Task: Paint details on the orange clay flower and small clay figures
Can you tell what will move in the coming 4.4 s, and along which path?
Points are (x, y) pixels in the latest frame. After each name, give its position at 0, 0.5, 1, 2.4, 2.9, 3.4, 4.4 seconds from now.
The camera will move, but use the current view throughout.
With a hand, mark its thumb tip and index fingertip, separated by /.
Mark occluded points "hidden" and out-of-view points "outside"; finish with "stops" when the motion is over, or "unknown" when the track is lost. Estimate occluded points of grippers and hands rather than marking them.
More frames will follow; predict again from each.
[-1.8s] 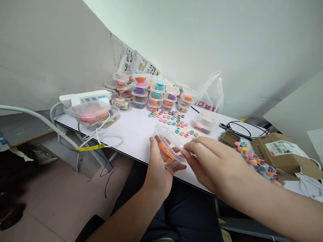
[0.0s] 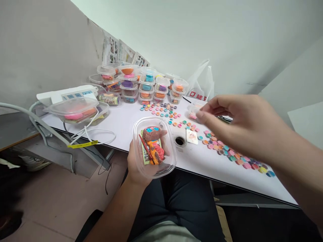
clear plastic tub: hidden hidden hidden (139, 145) (140, 145) (138, 148) (140, 117)
orange and pink clay figure: hidden hidden (152, 153) (171, 134) hidden hidden (166, 136)
thin red paintbrush: hidden hidden hidden (136, 153) (136, 153) (138, 156) (183, 128)
right hand: (200, 115)/(203, 120) (166, 157)/(164, 155) (152, 158)/(158, 162) (170, 133)/(178, 135) (154, 141)/(160, 146) (150, 160)/(148, 164) (178, 134)/(176, 133)

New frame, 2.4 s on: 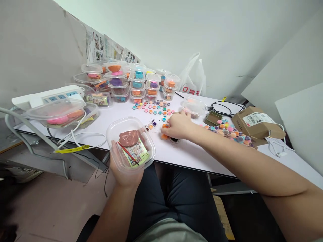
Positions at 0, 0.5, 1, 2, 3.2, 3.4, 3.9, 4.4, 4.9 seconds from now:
clear plastic tub: (131, 145) (132, 145) (130, 148) (128, 118) stops
orange and pink clay figure: (165, 131) hidden hidden (160, 134) stops
thin red paintbrush: (128, 153) (128, 154) (130, 156) (176, 124) (187, 113) (183, 113) (179, 116) stops
left hand: (114, 139)/(129, 128) (115, 139)/(132, 132) (113, 144)/(133, 133) unknown
right hand: (164, 130)/(172, 131) (145, 139)/(152, 144) (142, 159)/(141, 163) (171, 131)/(169, 129) (191, 109)/(189, 117) (184, 114)/(183, 116) (180, 117)/(176, 116) (178, 119)/(176, 115) (180, 115)/(177, 116)

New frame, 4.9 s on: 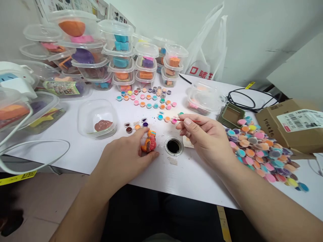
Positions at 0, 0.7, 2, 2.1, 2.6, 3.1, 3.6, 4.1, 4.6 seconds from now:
orange and pink clay figure: (149, 142) (142, 141) (155, 149) (155, 149) (166, 151) (165, 154) (158, 150) (157, 150) (150, 142)
thin red paintbrush: (181, 120) (184, 120) (170, 134) (170, 135) (183, 137) (182, 134) (180, 135) (174, 135) (176, 123)
left hand: (156, 149)/(147, 129) (127, 121)/(128, 168) (153, 157)/(150, 158) (155, 159)/(150, 157) (153, 160)/(153, 150) (156, 170)/(152, 136) (159, 163)/(145, 172) (160, 165)/(146, 173) (151, 151)/(137, 161)
right hand: (185, 120)/(179, 119) (187, 133)/(175, 127) (166, 149)/(164, 153) (168, 149)/(162, 151) (172, 170)/(162, 136) (177, 161)/(166, 151) (165, 162)/(161, 129) (162, 164)/(156, 134) (167, 143)/(159, 126)

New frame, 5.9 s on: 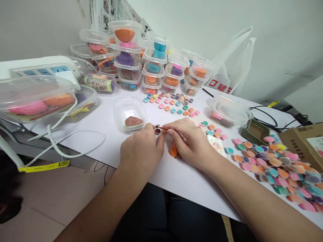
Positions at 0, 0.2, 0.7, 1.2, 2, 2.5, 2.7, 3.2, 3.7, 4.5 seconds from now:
thin red paintbrush: (168, 128) (168, 127) (175, 128) (193, 137) (191, 138) (190, 138) (190, 138) (191, 139) (192, 143) (195, 147)
left hand: (160, 133)/(152, 133) (159, 135)/(152, 134) (156, 138)/(150, 132) (182, 160)/(170, 130) (183, 158)/(178, 135) (181, 158)/(178, 135) (181, 158)/(178, 135) (181, 157)/(179, 135) (183, 153)/(171, 133) (181, 156)/(168, 133)
right hand: (170, 130)/(160, 131) (171, 129)/(162, 130) (185, 125)/(177, 130) (204, 126)/(194, 139) (200, 128)/(191, 140) (201, 127)/(193, 141) (199, 128)/(192, 140) (202, 127)/(192, 138) (202, 134)/(190, 141) (202, 137)/(194, 146)

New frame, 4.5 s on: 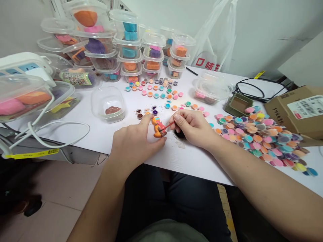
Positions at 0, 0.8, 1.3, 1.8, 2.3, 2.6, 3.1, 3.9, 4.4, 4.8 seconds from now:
orange and pink clay figure: (158, 128) (159, 128) (159, 128) (154, 139) (155, 138) (154, 137) (154, 133) stops
thin red paintbrush: (169, 125) (172, 128) (168, 118) (145, 110) (143, 110) (144, 109) (147, 111) (172, 112) (171, 107) (166, 124)
left hand: (161, 136)/(150, 117) (160, 137)/(149, 118) (161, 136)/(149, 117) (152, 149)/(150, 131) (153, 147)/(150, 132) (152, 146)/(149, 131) (153, 142)/(148, 126) (156, 142)/(147, 119) (158, 144)/(153, 119) (159, 142)/(147, 119)
right hand: (171, 114)/(171, 126) (174, 117)/(170, 126) (177, 105)/(170, 115) (149, 102)/(147, 112) (145, 107)/(143, 115) (147, 105)/(144, 113) (151, 103)/(149, 112) (181, 90)/(175, 108) (188, 89)/(174, 104) (170, 99)/(166, 119)

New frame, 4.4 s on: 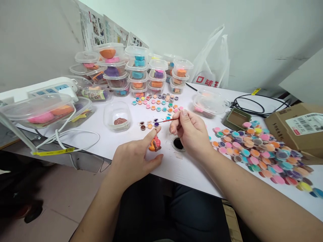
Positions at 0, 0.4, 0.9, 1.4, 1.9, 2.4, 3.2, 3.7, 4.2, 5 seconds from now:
thin red paintbrush: (169, 120) (164, 135) (162, 137) (162, 138) (162, 138) (162, 141) (169, 147) (161, 150) (173, 149) (172, 140)
left hand: (157, 153)/(155, 130) (159, 151)/(149, 130) (157, 148)/(150, 131) (156, 149)/(150, 132) (157, 149)/(151, 132) (157, 150)/(150, 132) (162, 156)/(158, 131) (161, 161)/(154, 126) (161, 160)/(152, 122) (132, 138)/(123, 158)
right hand: (182, 107)/(172, 118) (168, 115)/(166, 131) (162, 120)/(162, 134) (161, 121)/(161, 136) (162, 121)/(161, 136) (161, 124)/(161, 139) (153, 124)/(167, 144) (154, 135)/(161, 146) (165, 133)/(166, 141) (171, 114)/(170, 137)

